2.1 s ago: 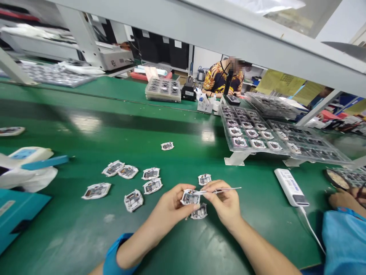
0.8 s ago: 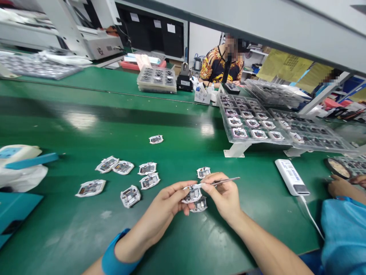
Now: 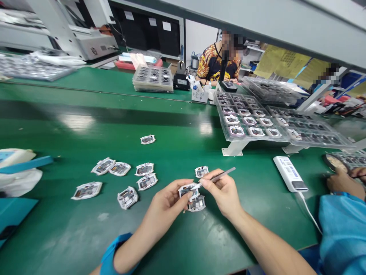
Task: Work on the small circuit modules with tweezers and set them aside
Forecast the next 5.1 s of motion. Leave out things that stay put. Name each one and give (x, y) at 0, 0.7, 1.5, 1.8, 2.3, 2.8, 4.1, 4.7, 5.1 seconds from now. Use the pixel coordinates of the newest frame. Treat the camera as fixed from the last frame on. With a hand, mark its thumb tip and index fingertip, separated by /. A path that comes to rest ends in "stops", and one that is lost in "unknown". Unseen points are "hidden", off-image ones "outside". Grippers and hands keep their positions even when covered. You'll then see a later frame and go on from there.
left hand: (196, 194)/(194, 184) (197, 196)/(195, 184) (195, 187)/(194, 183) (190, 184)/(192, 183) (191, 185)/(194, 186) (193, 192)/(196, 186) (191, 187)/(195, 185) stops

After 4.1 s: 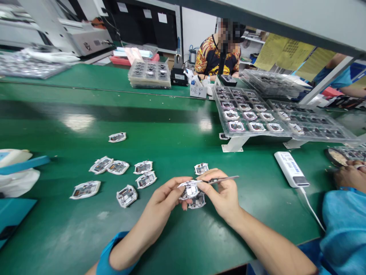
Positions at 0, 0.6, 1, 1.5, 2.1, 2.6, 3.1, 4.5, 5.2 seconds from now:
metal tweezers: (217, 180) (219, 179) (215, 180) (216, 189) (213, 182) (214, 182) (215, 179) (217, 196) (216, 193)
white circuit module: (189, 189) (188, 192) (188, 195) (185, 197) (185, 197) (185, 198) (187, 194) (179, 159) (153, 138)
white circuit module: (224, 136) (224, 136) (224, 136) (224, 136) (224, 136) (224, 136) (224, 136) (224, 136) (207, 134)
left hand: (189, 184)/(194, 182) (189, 181)/(192, 186) (190, 183)/(192, 189) (189, 184)/(190, 191) (190, 185)/(190, 193) (191, 185)/(191, 194) (191, 187)/(193, 189) (184, 161)/(181, 155) (204, 134)/(202, 131)
right hand: (199, 183)/(201, 181) (201, 180)/(203, 180) (197, 183)/(200, 183) (197, 191)/(199, 194) (195, 188)/(198, 187) (196, 186)/(198, 188) (198, 183)/(200, 185) (199, 198)/(200, 199) (198, 194)/(201, 194)

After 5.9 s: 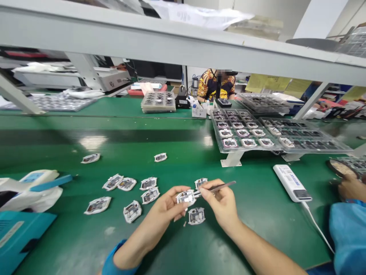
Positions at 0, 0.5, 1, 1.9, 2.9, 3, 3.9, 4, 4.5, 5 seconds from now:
left hand: (192, 198)/(191, 189) (193, 205)/(195, 193) (190, 198)/(194, 195) (189, 200)/(195, 198) stops
right hand: (201, 190)/(203, 190) (200, 190)/(203, 191) (198, 198)/(200, 196) (198, 191)/(202, 192) (199, 195)/(202, 195) stops

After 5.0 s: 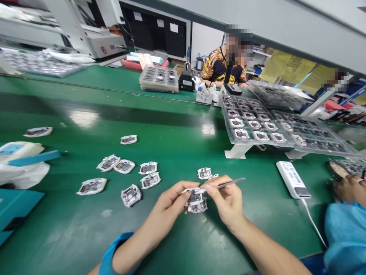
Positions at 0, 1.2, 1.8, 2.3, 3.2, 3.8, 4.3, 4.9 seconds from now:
metal tweezers: (224, 185) (220, 184) (220, 182) (221, 181) (221, 187) (222, 187) (221, 183) (223, 200)
left hand: (194, 191)/(201, 188) (195, 186)/(198, 190) (196, 192)/(200, 190) (196, 196)/(201, 190) (194, 193)/(200, 191) (197, 192)/(201, 189) (192, 185)/(196, 190) (194, 186)/(194, 193)
right hand: (207, 187)/(209, 187) (202, 187)/(204, 190) (204, 184)/(206, 185) (206, 184)/(208, 185) (204, 190)/(207, 191) (204, 190)/(207, 191) (205, 185)/(206, 183) (202, 200)/(202, 201)

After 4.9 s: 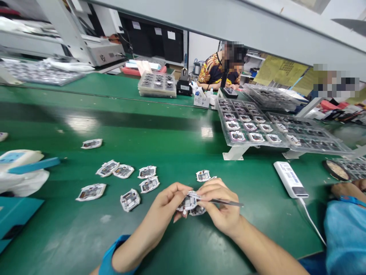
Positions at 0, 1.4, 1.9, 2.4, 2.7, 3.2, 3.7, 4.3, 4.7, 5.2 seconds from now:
metal tweezers: (220, 201) (216, 191) (215, 189) (229, 173) (233, 171) (236, 171) (221, 183) (215, 204) (218, 182) (218, 184)
white circuit module: (189, 202) (191, 202) (191, 199) (189, 183) (185, 149) (168, 144) stops
white circuit module: (203, 176) (203, 176) (203, 176) (203, 176) (203, 176) (204, 174) (191, 190) (190, 193) (191, 194) (191, 197)
left hand: (192, 188)/(192, 195) (195, 189)/(194, 197) (193, 190)/(194, 194) (194, 188)/(189, 177) (189, 151)/(186, 146) (205, 181)/(205, 171) (200, 197)/(197, 180) (200, 203)/(198, 182) (194, 190)/(198, 184) (192, 189)/(199, 186)
right hand: (200, 201)/(200, 203) (200, 194)/(200, 196) (200, 194)/(201, 193) (216, 173)/(217, 172) (221, 170)/(221, 169) (225, 167)/(225, 167) (206, 184)/(207, 184) (195, 202)/(193, 205) (204, 186)/(205, 185) (204, 185)/(205, 185)

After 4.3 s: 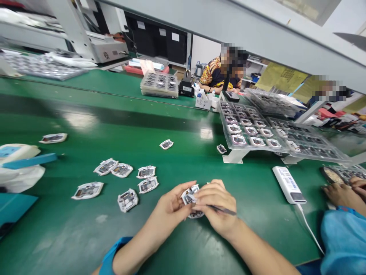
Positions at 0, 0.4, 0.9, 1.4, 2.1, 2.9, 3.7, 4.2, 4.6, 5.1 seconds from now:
metal tweezers: (215, 207) (219, 185) (219, 187) (220, 189) (218, 184) (221, 184) (219, 189) (221, 187) (218, 185) (218, 185)
left hand: (200, 205)/(198, 184) (194, 192)/(198, 186) (193, 191)/(199, 189) (196, 194)/(198, 186) (196, 199)/(198, 187) (197, 200)/(199, 186) (197, 191)/(196, 189) (191, 189)/(196, 188) (192, 191)/(197, 191) (193, 196)/(199, 192)
right hand: (195, 204)/(193, 207) (204, 188)/(206, 188) (205, 187)/(206, 187) (203, 193)/(206, 192) (203, 187)/(208, 186) (205, 186)/(209, 186) (203, 190)/(203, 192) (204, 190)/(205, 191) (202, 189)/(204, 191) (202, 187)/(204, 189)

